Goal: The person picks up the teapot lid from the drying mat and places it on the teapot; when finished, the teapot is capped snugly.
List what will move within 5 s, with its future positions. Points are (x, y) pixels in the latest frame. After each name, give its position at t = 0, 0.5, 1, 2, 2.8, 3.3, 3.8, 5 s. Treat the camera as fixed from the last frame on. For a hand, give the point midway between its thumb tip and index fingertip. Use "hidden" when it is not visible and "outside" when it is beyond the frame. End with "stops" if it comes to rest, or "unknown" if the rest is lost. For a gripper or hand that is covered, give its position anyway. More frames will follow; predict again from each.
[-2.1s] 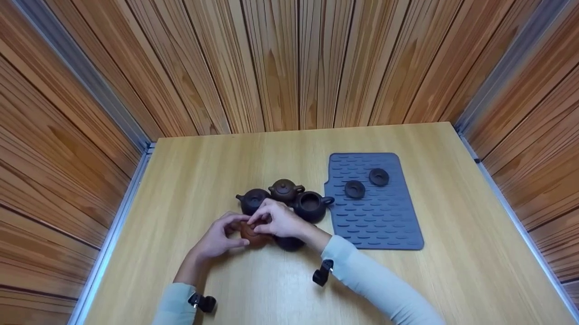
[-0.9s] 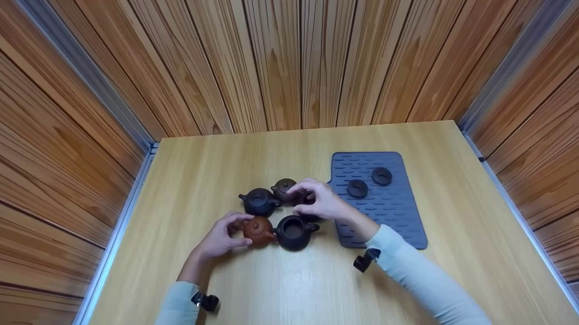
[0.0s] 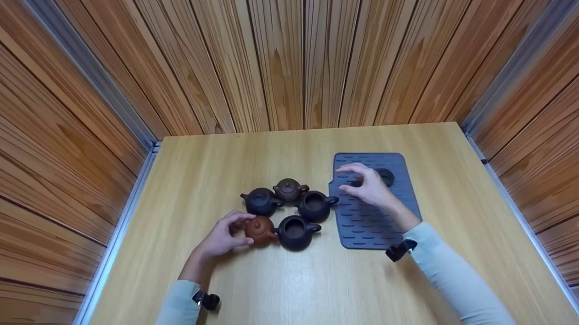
left hand: (259, 229) (259, 230) (259, 229) (258, 228) (262, 206) (283, 199) (302, 202) (315, 204)
right hand: (341, 180) (357, 184) (363, 187) stops

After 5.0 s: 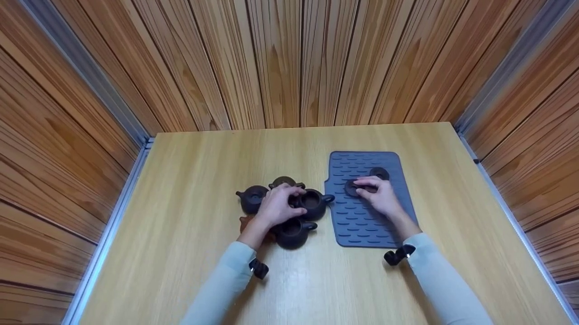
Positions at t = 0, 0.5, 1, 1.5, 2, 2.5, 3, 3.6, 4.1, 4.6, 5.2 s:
dark round teapot lid: (354, 188) (354, 188) (354, 189) (354, 188) (353, 186) (345, 185) (334, 185) (321, 188) (314, 194) (311, 198) (310, 198)
right hand: (359, 187) (359, 187) (359, 187) (359, 188) (358, 186) (351, 185) (339, 185) (326, 187) (319, 193) (317, 197) (315, 198)

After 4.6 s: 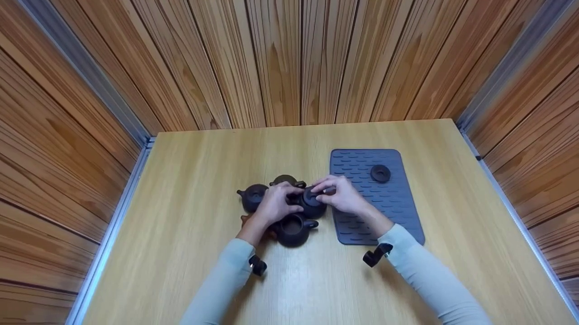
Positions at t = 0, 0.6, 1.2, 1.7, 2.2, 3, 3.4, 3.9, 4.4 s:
left hand: (309, 200) (308, 200) (308, 200) (307, 200) (300, 203) (294, 226) stops
right hand: (318, 195) (316, 196) (315, 197) (315, 197) (316, 197) (315, 197) (315, 197) (321, 192) (341, 183)

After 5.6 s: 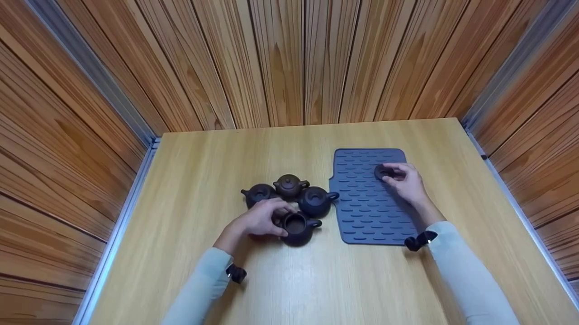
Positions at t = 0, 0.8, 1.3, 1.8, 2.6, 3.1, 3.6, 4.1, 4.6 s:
dark round teapot lid: (384, 172) (383, 173) (383, 173) (376, 177) (350, 186) (333, 195) (315, 205) (304, 212) (297, 221)
right hand: (389, 172) (389, 171) (389, 171) (381, 174) (355, 186) (337, 195) (318, 204) (307, 213) (300, 222)

